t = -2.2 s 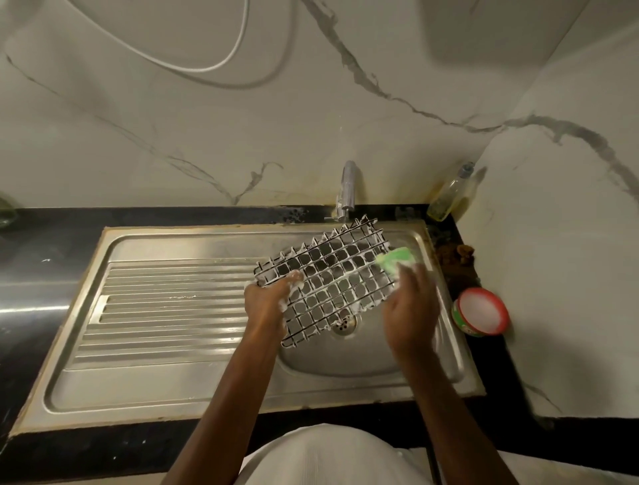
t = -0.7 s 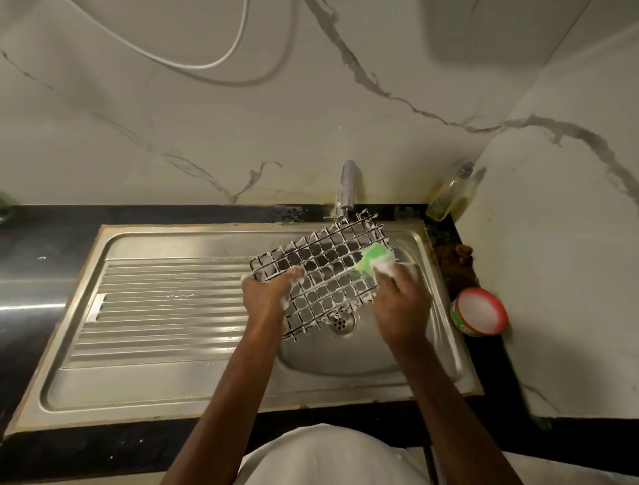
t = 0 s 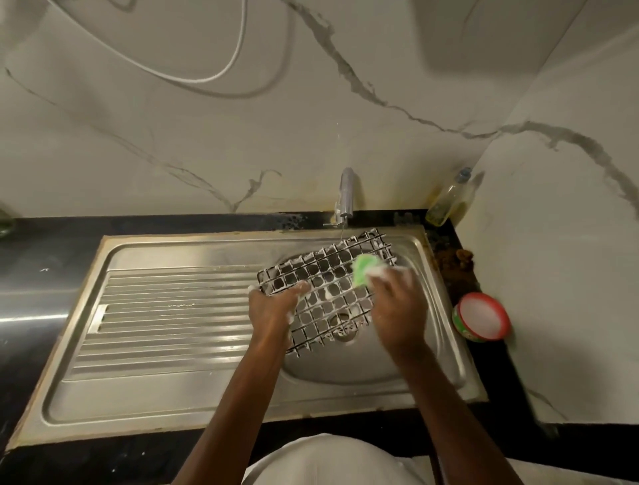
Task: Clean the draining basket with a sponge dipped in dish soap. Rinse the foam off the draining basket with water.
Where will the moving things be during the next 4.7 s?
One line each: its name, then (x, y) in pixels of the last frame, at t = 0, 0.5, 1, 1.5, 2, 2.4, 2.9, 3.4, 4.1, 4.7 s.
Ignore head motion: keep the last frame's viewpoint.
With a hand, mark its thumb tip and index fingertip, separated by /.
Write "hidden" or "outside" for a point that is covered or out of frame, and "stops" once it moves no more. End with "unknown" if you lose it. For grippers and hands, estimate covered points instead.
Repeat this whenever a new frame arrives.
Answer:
black wire draining basket: (329, 291) (332, 288) (343, 287) (337, 291) (330, 298) (332, 296) (330, 291) (340, 289) (327, 283) (326, 294)
green sponge: (366, 269) (368, 255) (323, 280) (335, 262) (370, 257) (371, 256) (325, 261) (295, 261) (363, 247) (464, 303)
left hand: (316, 276)/(275, 283) (320, 275)/(275, 283) (322, 279)/(278, 283) (323, 279)/(276, 279) (308, 290)/(268, 288) (310, 288)/(267, 285) (311, 289)/(274, 273) (330, 302)/(286, 250) (315, 311)/(267, 254) (314, 309)/(270, 260)
right hand: (383, 276)/(377, 271) (383, 268)/(373, 261) (341, 292)/(335, 286) (347, 274)/(341, 265) (389, 271)/(382, 258) (394, 268)/(386, 257) (346, 269)/(335, 262) (327, 265)/(303, 250) (391, 258)/(369, 242) (465, 303)/(469, 297)

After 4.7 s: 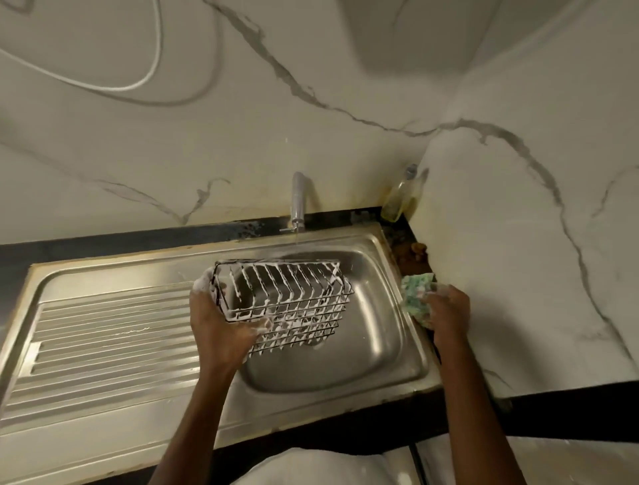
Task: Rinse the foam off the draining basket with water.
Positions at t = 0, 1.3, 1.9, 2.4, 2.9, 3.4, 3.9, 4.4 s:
black wire draining basket: (283, 303) (270, 310) (276, 310) (281, 307) (277, 310) (279, 313) (275, 311) (282, 313)
green sponge: (418, 295) (435, 302) stops
left hand: (271, 320)/(219, 275) (275, 317)/(213, 282) (280, 316)/(225, 272) (284, 309)/(240, 270) (284, 314)/(239, 273) (283, 316)/(238, 276) (281, 315)/(236, 274) (287, 316)/(244, 272)
right hand: (419, 295)/(423, 288) (286, 238)/(285, 234) (295, 231)/(290, 230) (285, 226)/(285, 225) (289, 244)/(285, 241) (288, 241)/(285, 252) (291, 252)/(284, 247) (291, 240)/(288, 249)

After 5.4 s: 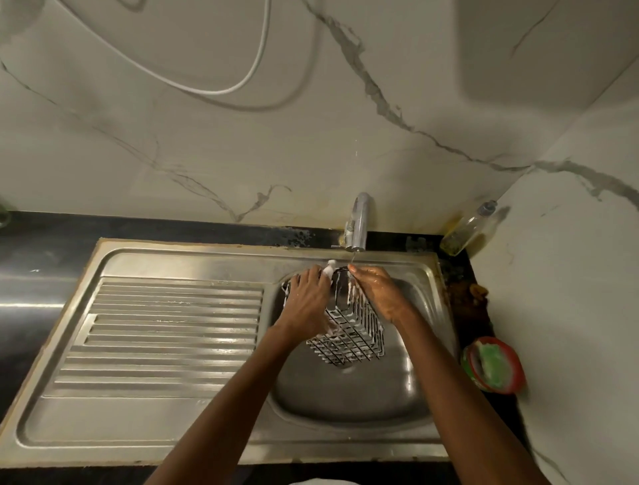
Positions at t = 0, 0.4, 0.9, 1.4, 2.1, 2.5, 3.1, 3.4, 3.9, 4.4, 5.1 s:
black wire draining basket: (341, 320) (373, 329) (380, 322) (374, 325) (367, 342) (371, 340) (362, 333) (357, 328) (364, 322) (361, 319) (352, 315)
left hand: (338, 327)/(328, 269) (358, 281)/(366, 279) unknown
right hand: (346, 265)/(342, 276) (386, 278)/(381, 285) (380, 273)/(382, 290) (364, 281)/(372, 299) (356, 301)/(366, 322) (360, 300)/(370, 319) (351, 287)/(362, 312) (357, 286)/(365, 307) (364, 275)/(368, 294) (359, 257)/(351, 260) (363, 281)/(357, 293)

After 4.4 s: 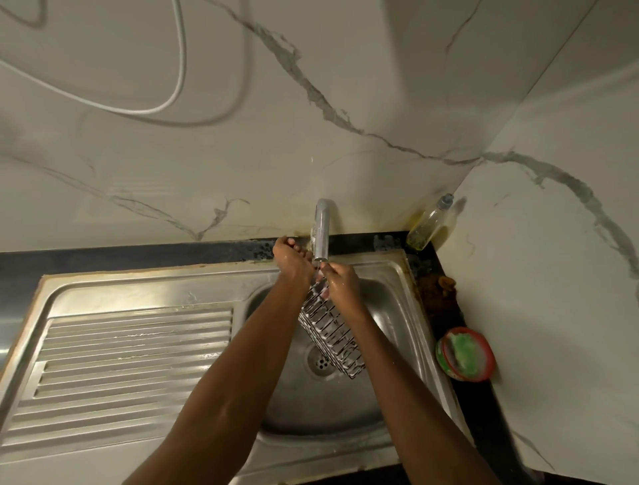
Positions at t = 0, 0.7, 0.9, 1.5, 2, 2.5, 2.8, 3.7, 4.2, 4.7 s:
black wire draining basket: (332, 328) (324, 324) (327, 327) (321, 314) (320, 316) (332, 310) (349, 306) (327, 308) (340, 303) (351, 302)
left hand: (291, 239)/(292, 244) (303, 280)/(294, 288) (302, 282)/(294, 292) (306, 276)/(297, 283) (303, 276)/(296, 284) (322, 263)/(328, 278) (333, 249)/(334, 273) (322, 253)/(327, 283) (333, 260)/(332, 278) (336, 267)/(336, 274)
right hand: (324, 265)/(317, 268) (331, 288)/(326, 302) (335, 294)/(332, 306) (309, 269)/(316, 268) (312, 272)/(313, 275) (329, 263)/(326, 273) (354, 258)/(357, 275) (315, 266)/(316, 266) (334, 258)/(332, 248) (355, 250)/(352, 240)

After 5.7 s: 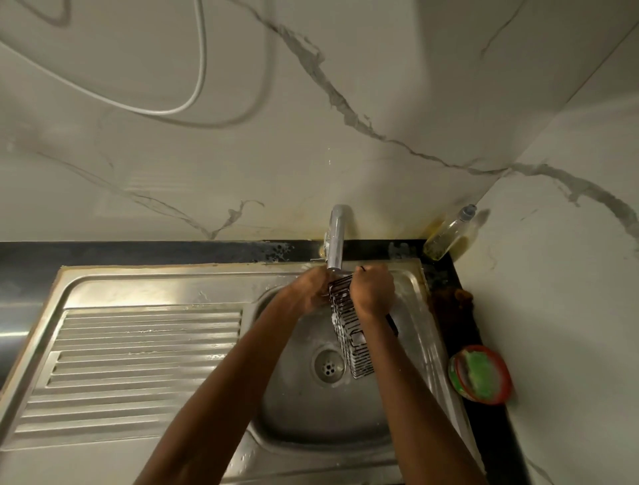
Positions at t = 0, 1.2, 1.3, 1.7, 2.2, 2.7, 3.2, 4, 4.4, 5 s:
black wire draining basket: (354, 326) (355, 321) (358, 320) (366, 321) (344, 319) (316, 328) (310, 337) (316, 337) (317, 333) (315, 344)
left hand: (340, 274)/(346, 283) (346, 267)/(345, 286) (349, 266)/(345, 286) (347, 270)/(349, 289) (325, 265)/(343, 284) (302, 273)/(305, 293) (294, 290)/(299, 305) (305, 290)/(305, 306) (313, 286)/(313, 300) (299, 274)/(309, 294)
right hand: (360, 266)/(365, 271) (352, 281)/(347, 276) (357, 280)/(349, 274) (363, 276)/(357, 270) (328, 282)/(332, 286) (314, 275)/(314, 273) (320, 265)/(323, 257) (357, 248)/(355, 247) (369, 253)/(368, 261) (316, 304)/(326, 285)

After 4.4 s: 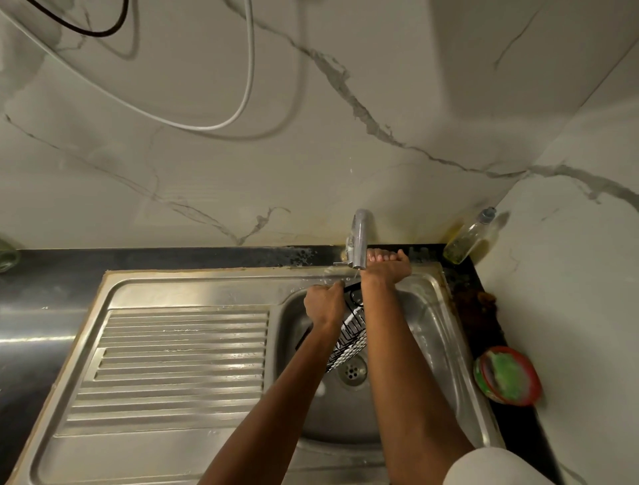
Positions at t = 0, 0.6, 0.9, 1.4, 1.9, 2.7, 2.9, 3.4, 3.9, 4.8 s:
black wire draining basket: (343, 331) (342, 342) (339, 353) (327, 342) (333, 360) (334, 349) (334, 343) (330, 343) (330, 332) (335, 336)
left hand: (339, 286)/(339, 299) (325, 274)/(334, 293) (331, 267)/(337, 286) (336, 278)/(339, 296) (361, 307)/(352, 306) (370, 302)/(351, 305) (368, 301)/(345, 313) (363, 304)/(341, 312) (357, 305)/(343, 310) (363, 310)/(342, 316)
right hand: (392, 255)/(391, 261) (342, 302)/(351, 285) (353, 318)/(356, 284) (350, 291)/(343, 284) (321, 278)/(326, 299) (321, 277)/(329, 288) (316, 267)/(330, 281) (340, 271)/(334, 276) (325, 257)/(331, 276) (326, 265)/(331, 277)

